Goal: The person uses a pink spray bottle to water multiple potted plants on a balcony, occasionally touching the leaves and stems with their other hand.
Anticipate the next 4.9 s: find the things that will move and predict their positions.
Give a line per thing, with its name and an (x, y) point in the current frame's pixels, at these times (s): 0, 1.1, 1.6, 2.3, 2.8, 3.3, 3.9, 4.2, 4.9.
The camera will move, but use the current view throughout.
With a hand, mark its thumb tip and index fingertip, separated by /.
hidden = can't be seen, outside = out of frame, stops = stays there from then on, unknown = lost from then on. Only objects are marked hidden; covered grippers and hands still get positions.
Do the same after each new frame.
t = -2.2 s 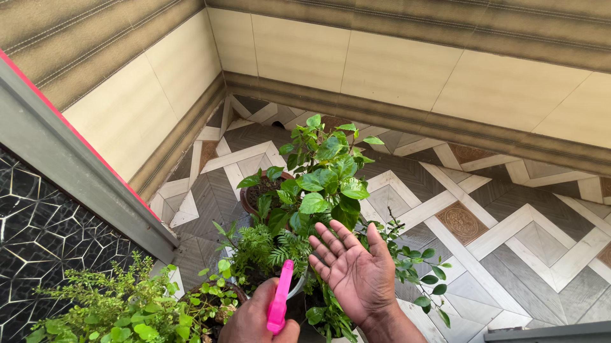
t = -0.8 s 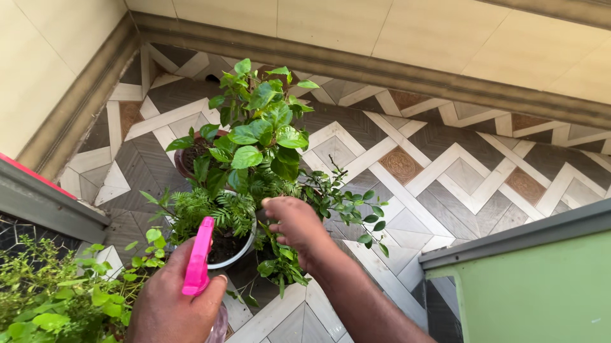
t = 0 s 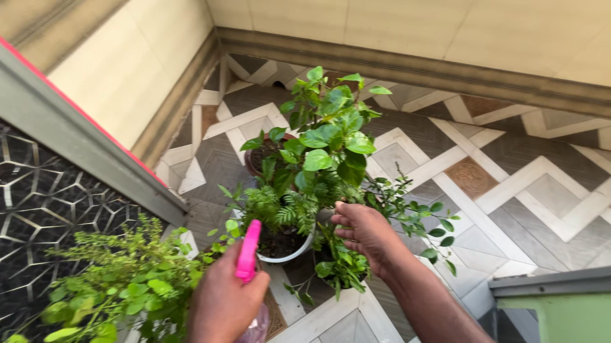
pink spray bottle: (248, 271) (244, 274) (252, 278) (279, 263) (302, 275) (272, 272) (249, 285) (247, 280) (254, 265)
left hand: (264, 268)/(246, 236) (254, 276)/(241, 271) (262, 285)/(251, 283) (288, 271)/(280, 250) (307, 285)/(300, 260) (278, 284)/(271, 274) (254, 295)/(245, 296) (255, 286)/(243, 287) (264, 264)/(249, 251)
right hand: (340, 206)/(334, 210) (337, 208)/(332, 215) (337, 208)/(331, 215) (341, 203)/(333, 210) (371, 191)/(363, 199) (370, 193)/(361, 200) (361, 196)/(352, 203) (360, 196)/(351, 205) (358, 198)/(348, 207)

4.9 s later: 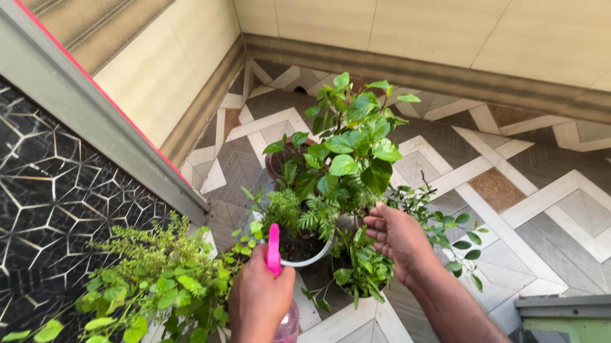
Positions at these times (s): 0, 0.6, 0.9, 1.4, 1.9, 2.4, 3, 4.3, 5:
pink spray bottle: (276, 268) (296, 261) (305, 263) stops
left hand: (286, 267)/(271, 254) (307, 266)/(292, 225) (314, 271)/(304, 230) (319, 273)/(300, 230) (314, 274)/(299, 235) (312, 274)/(300, 233) (321, 269)/(301, 229) stops
right hand: (381, 205)/(370, 214) (382, 204)/(371, 212) (380, 204)/(368, 214) (371, 208)/(364, 217) (365, 211)/(357, 221) stops

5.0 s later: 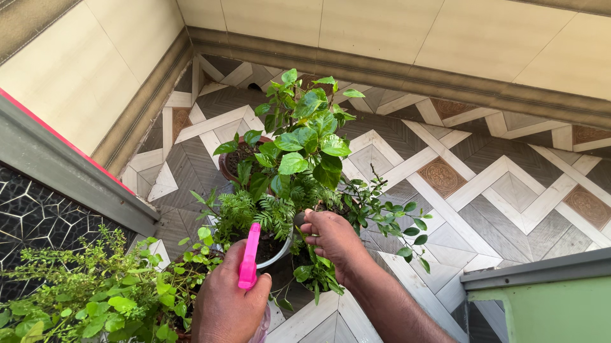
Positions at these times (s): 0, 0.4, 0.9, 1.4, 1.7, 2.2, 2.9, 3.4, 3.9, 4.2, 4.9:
pink spray bottle: (248, 272) (247, 272) (252, 275) (244, 268) (243, 268) (236, 270) (295, 254) (278, 255) (274, 269) (259, 276) (237, 275)
left hand: (268, 276)/(249, 238) (266, 274)/(247, 239) (272, 274)/(254, 230) (259, 271)/(241, 231) (251, 276)/(237, 250) (248, 277)/(228, 253) (302, 263)/(296, 234) (291, 269)/(283, 243) (280, 280)/(270, 255) (265, 289)/(253, 270) (245, 287)/(229, 273)
right hand: (309, 213)/(303, 221) (310, 214)/(305, 221) (314, 210)/(308, 219) (312, 211)/(307, 221) (312, 211)/(305, 220) (313, 211)/(306, 221) (325, 212)/(320, 221) stops

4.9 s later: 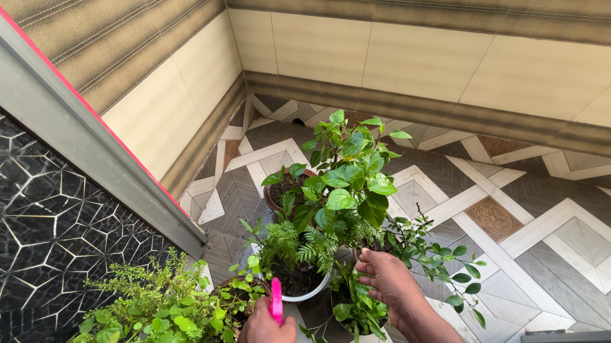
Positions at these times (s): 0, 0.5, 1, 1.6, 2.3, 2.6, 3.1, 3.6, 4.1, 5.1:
pink spray bottle: (277, 307) (311, 317) (304, 311) (293, 306) (249, 301) (247, 298) (253, 297) (246, 301) (266, 310) (324, 338)
left hand: (284, 320)/(269, 303) (315, 332)/(306, 310) (305, 329)/(297, 304) (317, 309)/(296, 262) (278, 298)/(255, 271) (278, 293)/(253, 262) (281, 313)/(257, 254) (287, 318)/(258, 263) (303, 327)/(278, 264) outside/(324, 309)
right hand: (367, 252)/(360, 260) (366, 253)/(360, 260) (367, 252)/(360, 260) (359, 272)/(352, 280) (292, 332)/(282, 313) (289, 335)/(280, 307) (293, 342)/(285, 306) outside/(278, 315) (335, 334)/(343, 302) (384, 283)/(396, 272)

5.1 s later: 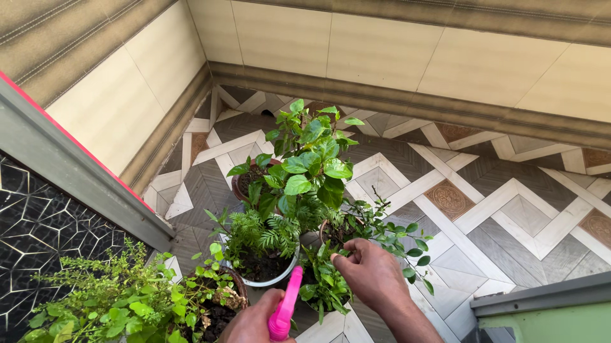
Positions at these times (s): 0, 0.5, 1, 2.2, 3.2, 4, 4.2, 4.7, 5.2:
pink spray bottle: (283, 314) (310, 328) outside (266, 302) (307, 272) (286, 277) (292, 272) (331, 255) (331, 274)
left hand: (291, 339)/(283, 288) outside/(306, 308) outside (271, 325)/(262, 295) (300, 290)/(287, 256) (299, 297)/(255, 261) (303, 290)/(255, 259) (334, 320)/(306, 266) (264, 286)/(256, 264)
right hand: (335, 258)/(349, 248) (385, 226)/(388, 219) (390, 224)/(393, 220) (369, 225)/(369, 221) (365, 230)/(367, 228) (277, 306)/(270, 274) (283, 292)/(276, 285) (325, 245)/(320, 246) (308, 288)/(305, 263)

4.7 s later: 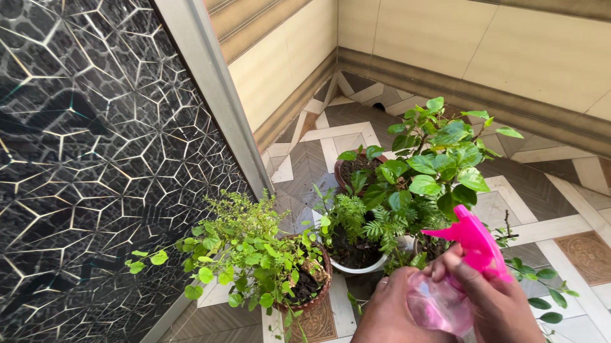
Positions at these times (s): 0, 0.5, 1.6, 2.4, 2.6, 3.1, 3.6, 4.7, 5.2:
pink spray bottle: (458, 272) (447, 290) (377, 330) (399, 306) (411, 290) (437, 281) (441, 278) (442, 283) (474, 288)
left hand: (453, 340)/(418, 272) (382, 277)/(375, 252) (118, 260)/(164, 219) (180, 228)/(206, 212) (295, 217)/(297, 212) (319, 242)/(310, 230) (324, 241)/(313, 232) (330, 244)/(321, 238) (335, 244)/(322, 236)
right hand: (455, 258)/(444, 258) (417, 295)/(415, 268) (360, 339)/(349, 310) (377, 315)/(374, 286) (392, 296)/(397, 262) (424, 286)/(426, 259) (428, 284)/(429, 258) (425, 284)/(430, 271) (455, 275)/(455, 269)

